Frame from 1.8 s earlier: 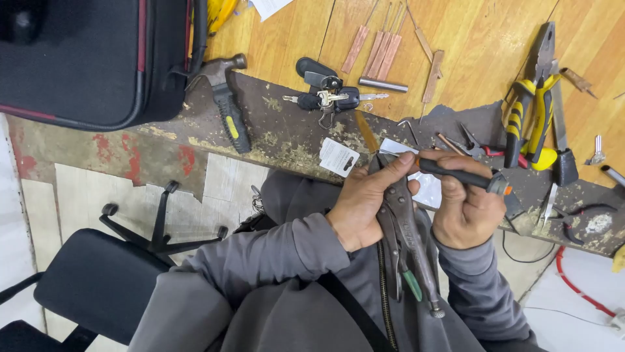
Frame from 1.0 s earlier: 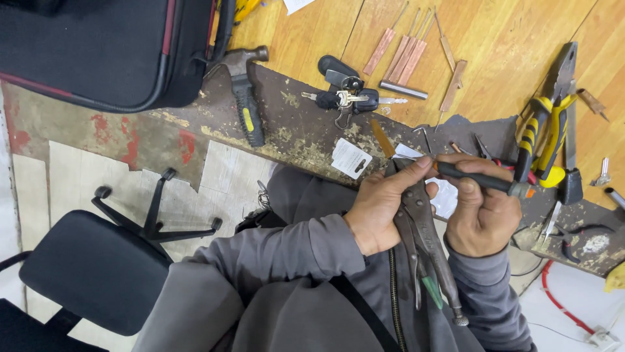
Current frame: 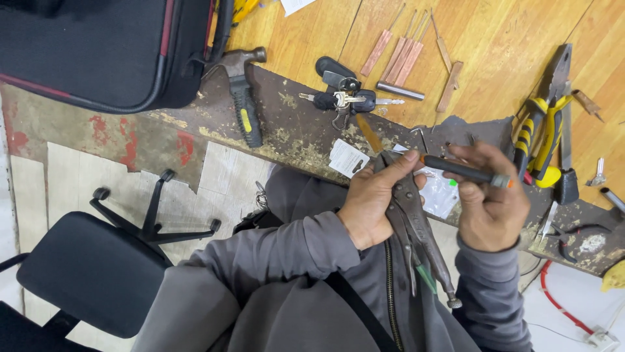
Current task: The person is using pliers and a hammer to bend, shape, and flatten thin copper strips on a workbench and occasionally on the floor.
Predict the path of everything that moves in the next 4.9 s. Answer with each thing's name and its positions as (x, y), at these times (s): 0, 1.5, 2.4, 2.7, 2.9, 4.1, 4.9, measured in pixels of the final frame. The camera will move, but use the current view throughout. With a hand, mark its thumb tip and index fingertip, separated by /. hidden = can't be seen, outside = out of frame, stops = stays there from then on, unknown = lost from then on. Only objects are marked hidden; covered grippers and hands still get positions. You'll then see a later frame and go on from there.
steel locking pliers: (410, 220) (421, 230) (418, 227) (419, 227) (419, 228) (421, 239) (422, 239)
black screwdriver with orange cap: (461, 170) (477, 194) (498, 217) (498, 217) (495, 218) (488, 210) (478, 197)
yellow and black combination pliers: (547, 110) (567, 118) (478, 133) stops
wooden-handled pick: (369, 134) (395, 136) (416, 128) (418, 128) (417, 130) (404, 141) (397, 144)
left hand: (416, 155)/(417, 158) (436, 170)/(436, 174) (442, 174)/(444, 168) (444, 173)/(448, 169) (438, 173)/(446, 170) (438, 174)/(441, 179) (426, 164)/(436, 176)
right hand: (463, 182)/(479, 145) (543, 146)/(555, 124) (478, 215)/(483, 197) (485, 207)/(479, 196) (486, 209)/(479, 200) (476, 201)/(471, 191) (493, 171)/(514, 155)

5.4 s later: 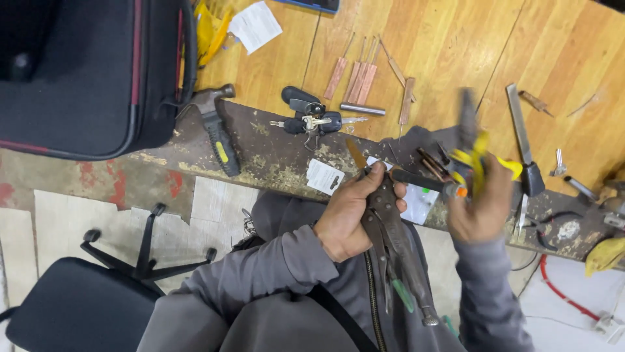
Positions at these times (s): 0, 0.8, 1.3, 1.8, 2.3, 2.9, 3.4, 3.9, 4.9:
black screwdriver with orange cap: (422, 182) (435, 201) (436, 218) (436, 220) (440, 212) (435, 207) (425, 205) (415, 215) (427, 210)
yellow and black combination pliers: (473, 156) (574, 269) (502, 214) (496, 239) (504, 231) (489, 225) (463, 242) (503, 274) (482, 232)
wooden-handled pick: (356, 154) (357, 147) (356, 143) (364, 138) (362, 140) (360, 144) (353, 144) (359, 153) (355, 140)
left hand: (379, 165)/(391, 175) (392, 169)/(411, 180) (393, 178)/(400, 186) (401, 178)/(402, 181) (399, 180)/(398, 182) (395, 175)/(394, 179) (386, 171)/(386, 177) (383, 174)/(387, 181) (388, 173)/(390, 175)
right hand: (459, 182)/(483, 156) (616, 275)/(590, 242) (462, 250)/(495, 196) (443, 241)/(478, 218) (458, 230)/(478, 211) (450, 224)/(476, 201) (430, 238)/(451, 228) (476, 269)/(486, 243) (439, 231)/(451, 212)

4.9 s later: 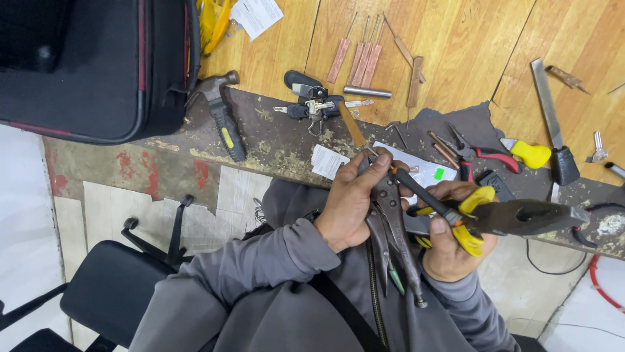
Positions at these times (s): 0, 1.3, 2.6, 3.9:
steel locking pliers: (389, 220) (390, 217) (389, 219) (412, 198)
black screwdriver with orange cap: (426, 196) (421, 194) (417, 196) (443, 188)
yellow and black combination pliers: (483, 219) (469, 213) (469, 241) (492, 186)
left hand: (385, 158)/(389, 160) (382, 156)/(388, 158) (385, 160)/(390, 162) (447, 153)/(452, 155)
right hand: (437, 217)/(453, 199) (431, 216)/(448, 198) (427, 224)/(453, 222) (459, 200)/(464, 176)

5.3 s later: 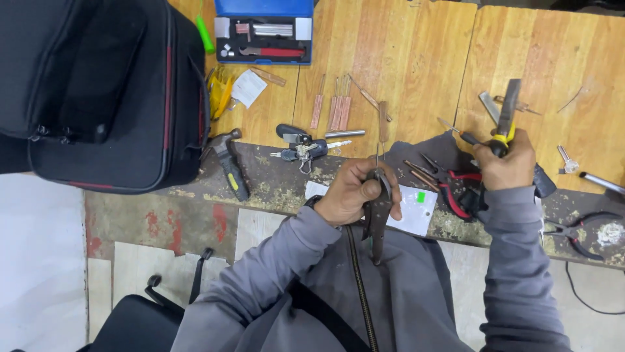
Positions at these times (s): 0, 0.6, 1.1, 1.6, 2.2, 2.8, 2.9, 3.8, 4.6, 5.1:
steel locking pliers: (377, 210) (381, 208) (421, 189) (406, 186) (394, 189) (402, 192) (399, 191) (409, 216) (393, 217) (396, 217)
black screwdriver with orange cap: (469, 138) (460, 130) (458, 125) stops
yellow and black combination pliers: (502, 137) (476, 140) (485, 143) stops
wooden-handled pick: hidden hidden (387, 217) (383, 208) (378, 198) stops
left hand: (376, 189)/(394, 185) (384, 170)/(397, 169) (416, 214)/(408, 198) (407, 230)/(400, 213) (412, 229)/(398, 225) (407, 233)/(397, 227) (408, 232)/(397, 229) (390, 249)/(389, 251) (396, 244)/(395, 245) (402, 252)/(403, 246)
right hand: (479, 146)/(497, 140) (450, 155)/(489, 137) (416, 203)/(405, 205) (408, 204)/(402, 206) (398, 199)/(387, 209) (398, 207)/(396, 207) (394, 207)/(392, 206) (392, 235)/(391, 231) (389, 232)/(378, 228) (392, 233)/(381, 234)

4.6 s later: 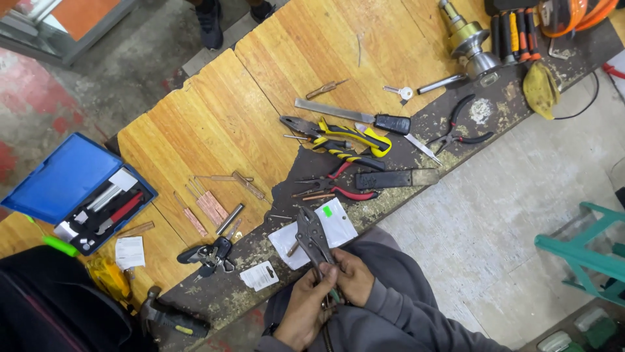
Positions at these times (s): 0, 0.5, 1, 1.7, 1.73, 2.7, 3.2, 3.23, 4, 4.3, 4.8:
steel locking pliers: (317, 246) (319, 244) (316, 242) (327, 191) (322, 194) (285, 208) stops
flat wooden handle piece: (136, 230) (136, 230) (136, 230) (136, 230) (136, 230) (136, 230) (129, 234) (127, 234) (225, 251) (226, 263) (224, 269)
thin metal wire strip: (358, 50) (358, 50) (358, 50) (358, 50) (358, 50) (358, 50) (358, 50) (358, 50) (258, 226) (243, 249) (238, 253)
bunch of keys with black fobs: (212, 254) (212, 254) (212, 254) (212, 254) (210, 253) (190, 275) stops
left hand: (334, 269)/(337, 267) (343, 271)/(345, 260) (338, 280)/(331, 291) (183, 277)/(185, 273) (172, 276)/(172, 272) (129, 252)/(128, 244) (135, 236)/(131, 232) (133, 237)/(131, 233) (222, 261)/(227, 243) (220, 275)/(224, 255) (220, 277)/(227, 259)
right hand: (322, 263)/(316, 263) (325, 262)/(321, 266) (332, 263)/(329, 263) (357, 203)/(359, 204) (350, 204)/(354, 203) (337, 162)/(337, 153) (370, 66)/(372, 64) (370, 59)/(372, 57) (269, 221)/(262, 217) (250, 243)/(246, 239) (243, 247)/(240, 245)

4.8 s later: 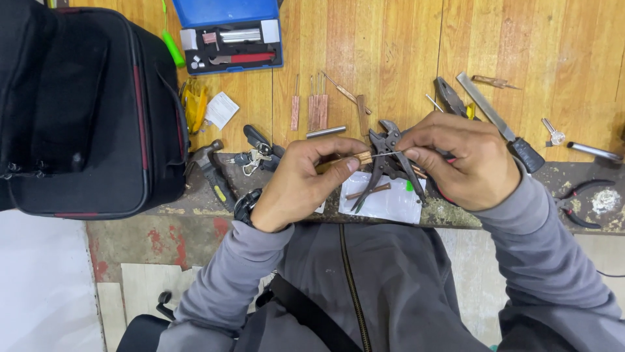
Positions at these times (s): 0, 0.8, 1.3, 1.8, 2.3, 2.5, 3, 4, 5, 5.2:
steel locking pliers: (389, 159) (389, 159) (389, 159) (389, 159) (389, 159) (389, 159) (389, 159) (389, 159) (401, 155) (407, 155)
flat wooden handle piece: (350, 160) (354, 168) (325, 165) (325, 177) (313, 181) (309, 181) (299, 180) stops
thin metal wire strip: (387, 154) (373, 162) (385, 143) (362, 154) (372, 147) (356, 167) (293, 200) (258, 202) (424, 184) (420, 192)
left hand: (358, 161)/(368, 152) (352, 166)/(368, 157) (322, 167)/(330, 153) (321, 180)/(326, 168) (311, 186)/(317, 178) (304, 184)/(306, 172) (284, 199)/(285, 192) (255, 201)/(258, 195) (387, 178)/(381, 157) (384, 174)/(385, 149)
right hand: (406, 149)/(399, 147) (381, 154)/(377, 151) (386, 146)/(388, 135) (368, 154)/(365, 144) (375, 146)/(374, 146) (356, 164)/(356, 162) (304, 200)/(303, 192) (264, 207)/(268, 195) (418, 183)/(421, 181) (415, 192)/(419, 190)

